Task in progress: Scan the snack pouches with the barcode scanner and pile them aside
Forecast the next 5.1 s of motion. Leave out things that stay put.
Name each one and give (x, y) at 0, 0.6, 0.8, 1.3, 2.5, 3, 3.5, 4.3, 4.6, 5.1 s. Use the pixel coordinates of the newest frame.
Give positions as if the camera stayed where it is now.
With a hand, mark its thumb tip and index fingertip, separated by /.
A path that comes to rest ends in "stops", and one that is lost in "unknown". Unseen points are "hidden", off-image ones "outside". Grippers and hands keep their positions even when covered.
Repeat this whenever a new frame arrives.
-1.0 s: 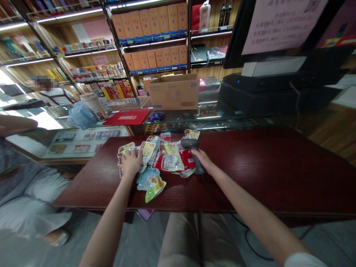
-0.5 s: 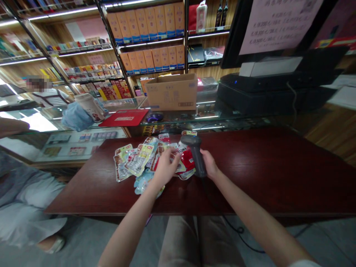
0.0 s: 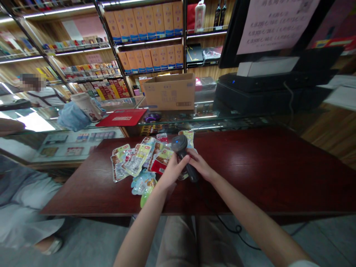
black barcode scanner: (182, 151) (156, 164) (160, 160) (158, 155) (184, 157) (185, 157) (186, 157) (187, 157) (185, 156) (176, 151)
red snack pouch: (185, 157) (186, 154) (189, 154) (193, 154) (221, 137) (219, 137) (218, 137) (218, 137) (224, 137) (253, 150)
left hand: (189, 155)/(184, 151) (154, 168)/(162, 169) (159, 160)/(168, 166) (154, 155)/(166, 161) (185, 155)/(190, 163) (185, 156)/(190, 162) unknown
right hand: (186, 156)/(180, 152) (183, 160)/(184, 151) (188, 155)/(188, 147) (193, 154)/(196, 149) (220, 135)/(222, 133) (218, 135)/(219, 133) (218, 135)/(219, 133) (218, 136)/(219, 134) (224, 135)/(224, 133) (255, 148)/(258, 144)

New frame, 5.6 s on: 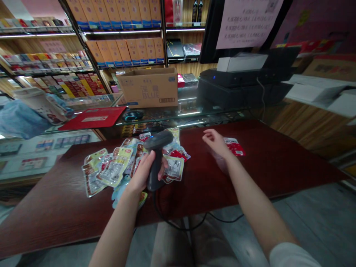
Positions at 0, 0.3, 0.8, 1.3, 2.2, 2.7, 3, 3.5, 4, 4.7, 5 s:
black barcode scanner: (157, 151) (157, 150) (155, 149) (158, 151) (166, 155) (170, 158) (169, 157) (155, 150) (149, 148) (153, 149) (154, 150)
yellow snack pouch: (174, 168) (174, 168) (181, 156) (195, 129) (205, 130) (204, 130) (203, 130) (217, 132) (228, 141) stops
left hand: (155, 150)/(165, 164) (155, 149)/(165, 164) (153, 149)/(163, 162) (156, 150)/(167, 158) (166, 154)/(173, 169) (171, 158)/(175, 167) (168, 157)/(176, 167) (155, 147)/(164, 158) (148, 144)/(157, 152) (152, 146)/(158, 155) (154, 147)/(158, 158)
right hand: (204, 138)/(205, 134) (176, 165)/(178, 158) (184, 155)/(189, 151) (196, 140)/(200, 135) (203, 133)/(203, 127) (202, 133)/(201, 126) (203, 134)/(204, 127) (219, 134)/(220, 130) (231, 142)/(235, 141) (182, 151)/(182, 147) (184, 151)/(184, 149)

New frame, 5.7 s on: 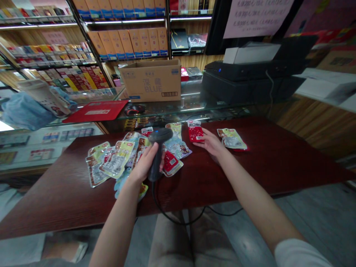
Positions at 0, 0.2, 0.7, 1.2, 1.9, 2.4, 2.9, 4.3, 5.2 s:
black barcode scanner: (159, 146) (162, 147) (171, 153) (172, 154) (170, 152) (169, 151) (165, 149) (163, 147) (166, 148)
red snack pouch: (195, 132) (198, 131) (197, 131) (197, 131) (230, 133) (240, 142) stops
light blue spouted pouch: (179, 148) (179, 148) (179, 148) (179, 148) (179, 148) (179, 148) (179, 148) (193, 133) (200, 127)
left hand: (160, 143)/(162, 152) (163, 144)/(165, 156) (171, 151)/(174, 164) (172, 151)/(175, 163) (170, 150)/(172, 160) (169, 149)/(173, 160) (164, 146)/(173, 156) (163, 144)/(169, 154) (166, 146)/(174, 154)
right hand: (199, 139)/(199, 129) (200, 137)/(201, 129) (200, 135)/(203, 130) (200, 135)/(203, 130) (235, 133)/(237, 128) (216, 139)/(218, 134) (210, 133)/(210, 129) (194, 140)/(203, 132) (201, 135)/(202, 128)

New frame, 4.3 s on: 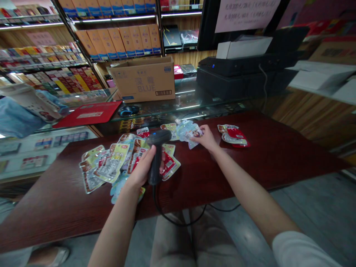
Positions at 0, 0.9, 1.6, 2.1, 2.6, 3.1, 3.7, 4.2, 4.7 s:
black barcode scanner: (157, 148) (160, 149) (162, 150) (160, 149) (157, 149) (135, 156) (141, 160) (145, 162) (158, 167)
light blue spouted pouch: (188, 132) (195, 125) (195, 125) (211, 122) (232, 133) (233, 141) stops
red snack pouch: (167, 162) (167, 162) (167, 162) (167, 162) (167, 162) (167, 162) (165, 163) (177, 146) (194, 138)
left hand: (156, 145)/(164, 154) (160, 147)/(170, 154) (160, 148)/(173, 159) (155, 147)/(171, 159) (153, 148)/(167, 158) (125, 163)/(145, 160) (135, 166)/(150, 163) (140, 165)/(155, 162) (156, 171)/(163, 167)
right hand: (191, 138)/(199, 130) (197, 133)/(198, 126) (197, 133)/(198, 125) (212, 127)/(216, 121) (234, 133)/(241, 126) (193, 144)/(193, 139) (163, 157)/(167, 151) (179, 142)/(182, 137) (195, 139)/(201, 135)

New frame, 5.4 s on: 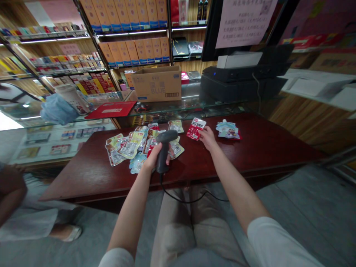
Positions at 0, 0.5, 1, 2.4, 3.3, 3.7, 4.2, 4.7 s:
black barcode scanner: (165, 145) (164, 143) (160, 141) (156, 140) (159, 141) (163, 144) (168, 146) (164, 144)
red snack pouch: (196, 129) (226, 126) (230, 129) stops
yellow snack pouch: (176, 151) (176, 151) (176, 151) (179, 142) (200, 123) (201, 124) (201, 124) (206, 121)
left hand: (161, 144)/(171, 147) (159, 142)/(172, 147) (155, 141)/(168, 144) (152, 139)/(163, 141) (155, 141)/(166, 144) (160, 144)/(172, 146) (166, 146)/(174, 152) (160, 144)/(172, 147)
right hand: (197, 130)/(202, 129) (230, 125)/(231, 120) (228, 130)/(232, 127) (179, 141)/(183, 138) (200, 131)/(204, 123) (202, 129)/(205, 124) (202, 128)/(205, 122) (208, 125)/(212, 122)

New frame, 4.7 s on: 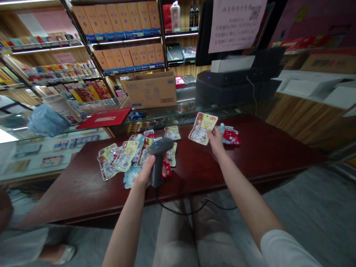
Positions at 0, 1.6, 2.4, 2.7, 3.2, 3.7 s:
black barcode scanner: (159, 155) (156, 151) (155, 151) (154, 150) (155, 151) (160, 153)
yellow snack pouch: (203, 128) (242, 137) (252, 142) stops
yellow snack pouch: (172, 133) (172, 133) (172, 133) (171, 133) (179, 133) (186, 124)
left hand: (154, 156)/(168, 157) (151, 150)/(163, 156) (151, 149)/(163, 155) (150, 148)/(162, 152) (151, 149)/(164, 154) (157, 152)/(169, 158)
right hand: (206, 130)/(209, 127) (243, 133)/(243, 131) (180, 136)/(182, 136) (178, 139)/(180, 136) (186, 138)/(187, 135) (192, 138)/(194, 130)

